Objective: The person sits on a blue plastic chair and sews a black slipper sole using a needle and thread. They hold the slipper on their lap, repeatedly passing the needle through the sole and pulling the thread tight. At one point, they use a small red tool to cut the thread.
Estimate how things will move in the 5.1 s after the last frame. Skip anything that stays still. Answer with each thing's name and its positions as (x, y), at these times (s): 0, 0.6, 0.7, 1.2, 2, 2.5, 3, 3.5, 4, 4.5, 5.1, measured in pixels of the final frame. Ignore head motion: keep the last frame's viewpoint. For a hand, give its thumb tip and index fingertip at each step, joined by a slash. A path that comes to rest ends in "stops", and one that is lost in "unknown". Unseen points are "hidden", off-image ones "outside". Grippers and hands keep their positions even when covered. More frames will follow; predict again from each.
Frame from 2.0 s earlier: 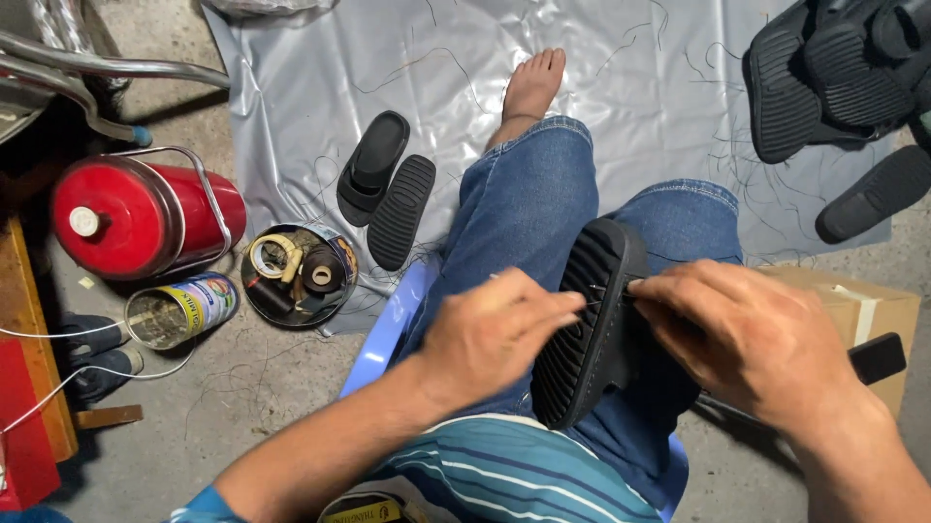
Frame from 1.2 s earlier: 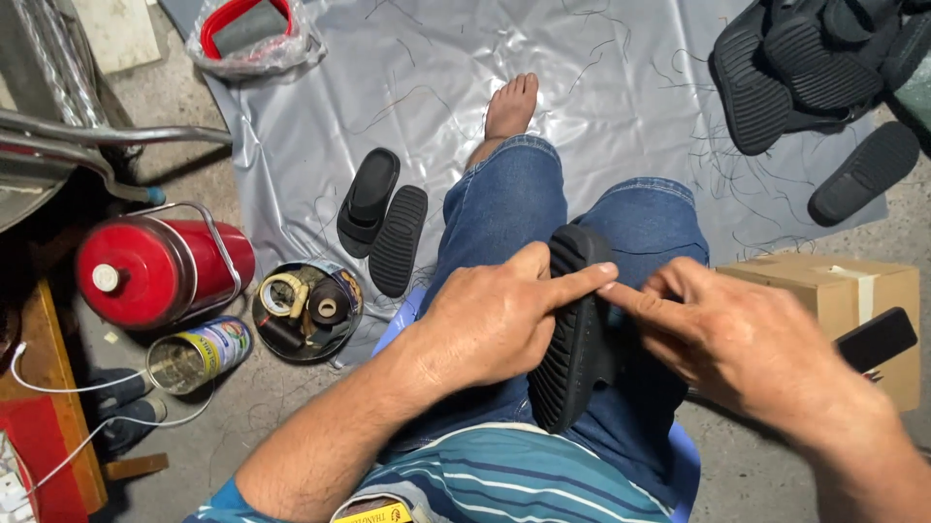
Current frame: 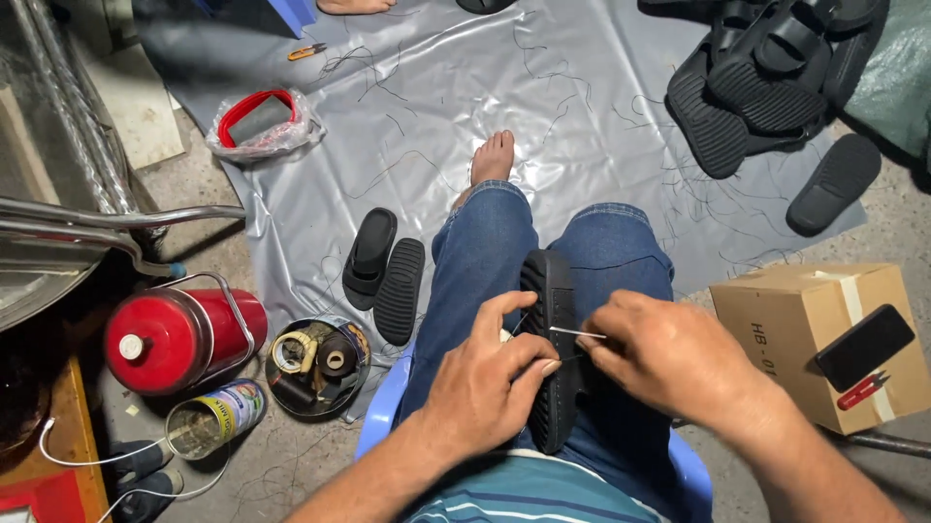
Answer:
black slipper with ribbed sole: (553, 353) (558, 358) (558, 358) (553, 346) (550, 350) (549, 350) (544, 337) (544, 345) (549, 350) (560, 363) (567, 372)
metal sewing needle (awl): (579, 333) (602, 318) (598, 310) (581, 298) (562, 300) (565, 303) (559, 294) hidden hidden hidden hidden
black sewing thread: (524, 320) (573, 352) (575, 352) hidden hidden hidden hidden hidden hidden (590, 284) hidden
left hand: (548, 365)/(549, 358) (516, 331)/(522, 314) (526, 363)/(540, 372) (530, 330)/(543, 298) (550, 344)/(537, 303) (546, 334)/(537, 313) (550, 336)/(540, 307) (476, 334)/(481, 331) (529, 317)/(558, 276) (562, 323)/(570, 272) (548, 290)/(554, 290)
right hand: (588, 348)/(610, 344) (595, 325)/(591, 303) (588, 309)/(584, 299) (563, 287)/(560, 280) (614, 321)/(561, 294) (606, 319)/(561, 291) (583, 304)/(558, 287) (587, 315)/(560, 289) (586, 313)/(562, 291) (675, 311)/(617, 268) (573, 291)/(558, 280)

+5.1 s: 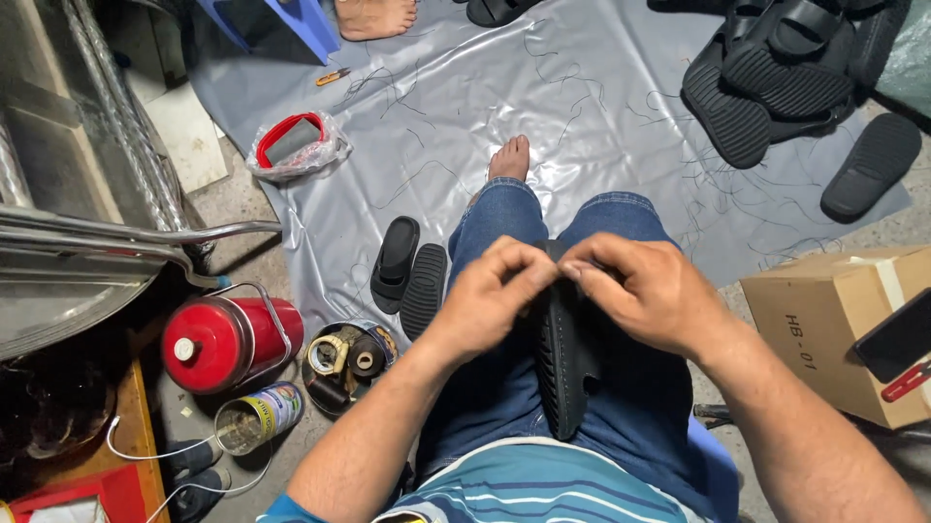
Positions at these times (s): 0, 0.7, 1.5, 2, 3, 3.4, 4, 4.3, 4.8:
black slipper with ribbed sole: (566, 349) (557, 340) (556, 335) (555, 336) (555, 329) (556, 328) (554, 341) (551, 327) (557, 336)
metal sewing needle (awl): hidden hidden (582, 264) (683, 275) (560, 274) (553, 275) (553, 272) (553, 271) (560, 278)
left hand: (547, 272)/(553, 273) (540, 330)/(545, 319) (530, 307)/(546, 267) (389, 271)/(390, 272) (554, 317)/(544, 292) (560, 315)/(548, 282) (527, 299)/(540, 291) (520, 283)/(513, 254) (515, 280)/(523, 227)
right hand: (569, 271)/(555, 262) (797, 167)/(789, 171) (593, 264)/(573, 255) (690, 295)/(650, 257) (593, 282)/(560, 267) (585, 278)/(580, 263) (594, 289)/(569, 270) (581, 286)/(558, 263) (590, 293)/(562, 268)

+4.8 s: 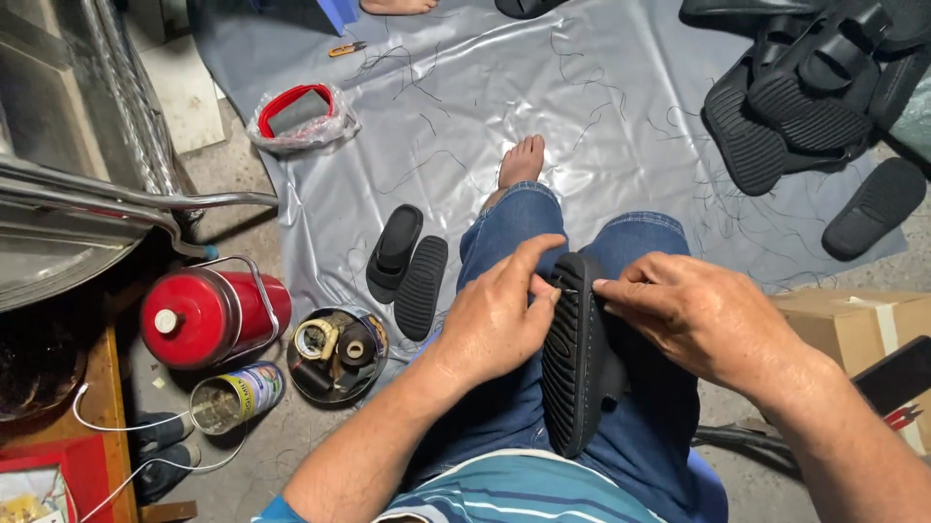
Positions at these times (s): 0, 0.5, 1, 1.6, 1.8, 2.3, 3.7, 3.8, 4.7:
metal sewing needle (awl): (591, 298) (624, 292) (657, 286) (603, 306) (610, 306) (725, 182) (606, 302) (598, 305) hidden
black sewing thread: hidden hidden (629, 295) hidden hidden hidden (625, 252) stops
left hand: (546, 297)/(560, 242) (567, 304)/(605, 274) (597, 318)/(604, 266) (573, 309)/(582, 301) (587, 335)/(593, 327) (552, 396)/(563, 411) (488, 280)/(489, 244) (543, 317)/(556, 263) (575, 327)/(579, 268)
right hand: (621, 317)/(594, 288) (652, 327)/(606, 286) (715, 328)/(661, 278) (621, 311)/(615, 307) (617, 334)/(627, 327) (682, 211)/(680, 220) (662, 334)/(614, 301) (650, 335)/(605, 303) (631, 327)/(594, 299)

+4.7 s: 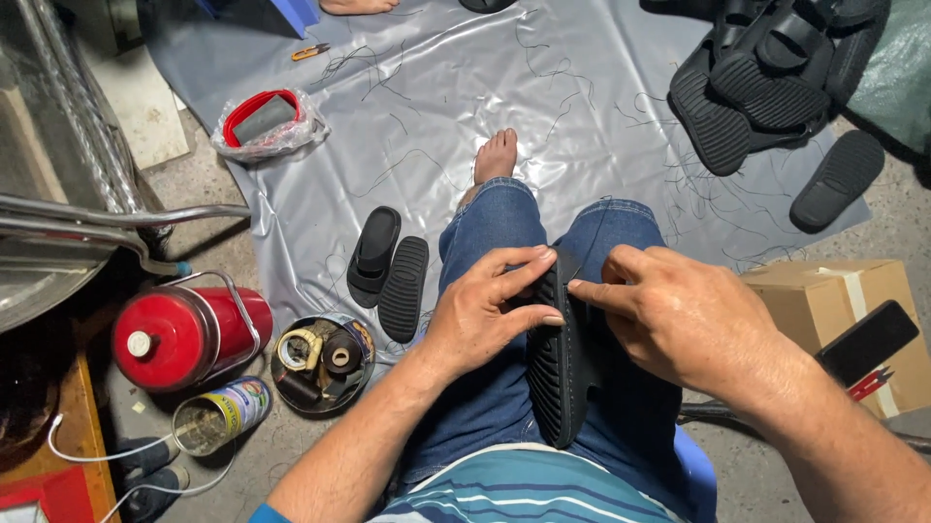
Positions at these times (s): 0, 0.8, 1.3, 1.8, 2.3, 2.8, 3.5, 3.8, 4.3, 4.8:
metal sewing needle (awl): hidden (568, 289) (569, 291) (569, 289) (611, 300) (656, 311) (582, 270) (574, 258) (757, 430) (601, 330)
black sewing thread: (598, 240) (529, 311) (538, 295) (541, 294) (575, 295) (611, 297) (567, 271) (560, 261) hidden hidden
left hand: (554, 318)/(553, 259) (511, 325)/(518, 315) (531, 301)/(517, 270) (527, 303)/(530, 252) (524, 312)/(569, 267) (584, 302)/(589, 289) (568, 283)/(563, 264) (563, 277)/(553, 255) (559, 277)/(554, 258) (522, 335)/(530, 305)
right hand: (608, 314)/(571, 288) (597, 309)/(576, 287) (595, 312)/(574, 287) (599, 311)/(574, 287) (653, 335)/(593, 286) (658, 339)/(633, 268) (603, 268)/(585, 253) (593, 271)/(592, 271) (709, 454)/(730, 463) (584, 335)/(589, 309)

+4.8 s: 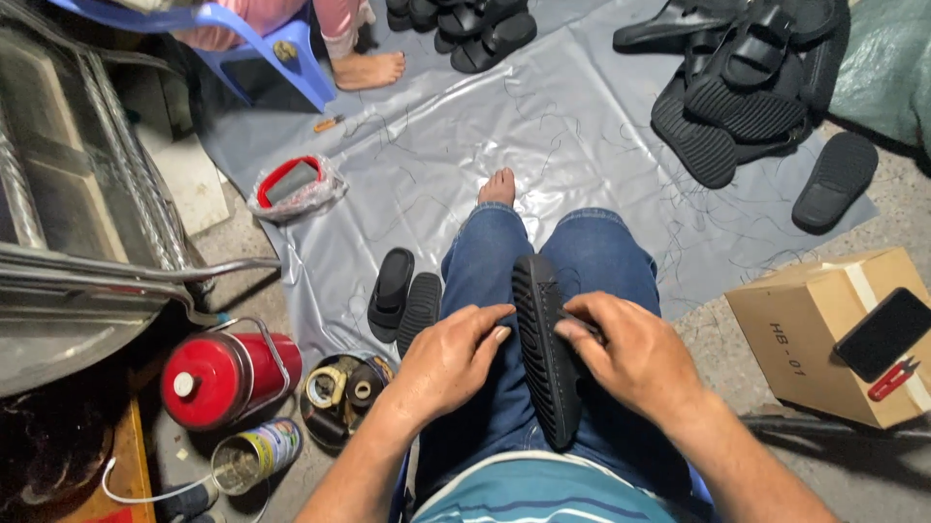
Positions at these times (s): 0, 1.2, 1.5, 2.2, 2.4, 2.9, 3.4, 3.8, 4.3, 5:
black slipper with ribbed sole: (548, 350) (548, 350) (548, 350) (580, 356) (576, 348) (551, 342) (551, 342) (551, 342) (551, 342) (602, 345)
red thread snips: (892, 379) (892, 379) (892, 379) (904, 388) (921, 403) (637, 299) (561, 279) (558, 277) (619, 278) (655, 279)
black sewing thread: hidden hidden hidden hidden hidden (514, 279) (522, 275) (523, 275) (562, 275) (616, 273)
left hand: (505, 331)/(513, 307) (413, 301)/(435, 307) unknown
right hand: (564, 329)/(566, 305) (715, 315)/(703, 300) (877, 396)/(885, 384) (878, 390)/(892, 397) (908, 394)/(904, 403) (651, 320)/(628, 279) (556, 291)/(553, 264) (551, 285)/(552, 265) (604, 289)/(607, 265) (650, 287)/(645, 260)

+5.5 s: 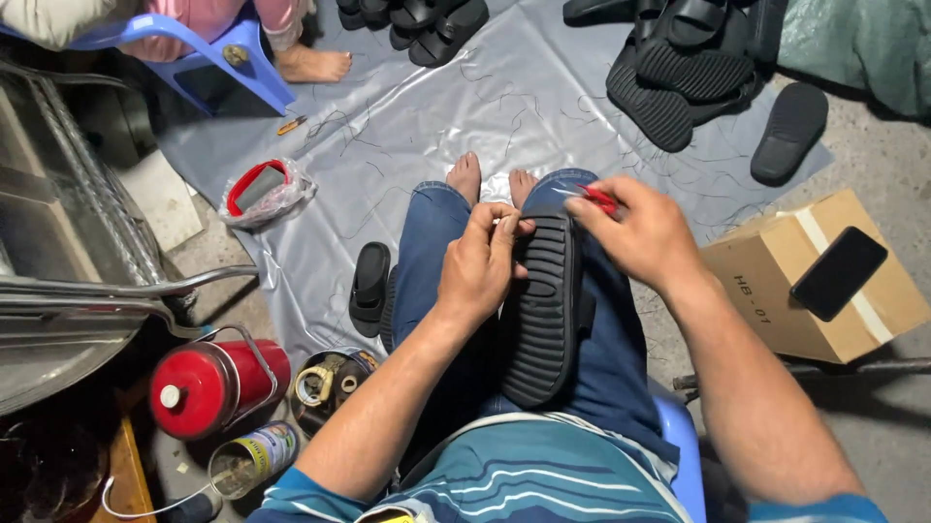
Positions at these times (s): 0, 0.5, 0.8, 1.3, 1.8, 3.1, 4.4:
black slipper with ribbed sole: (544, 309) (505, 338) (465, 285) (524, 276) (518, 282) (488, 292) (500, 301)
red thread snips: (591, 198) (515, 201) (511, 229) (584, 359) (576, 347) hidden (858, 271)
left hand: (506, 219)/(515, 220) (445, 290)/(453, 267) (393, 302)/(439, 299) (545, 329)/(509, 287) (540, 336)/(503, 294) (510, 357)/(475, 308) (505, 377)/(488, 313)
right hand: (571, 215)/(585, 198) (465, 249)/(486, 213) (452, 261)/(468, 210) (648, 332)/(639, 331) (590, 349)/(582, 332) (818, 256)/(884, 266) (546, 323)/(547, 303)

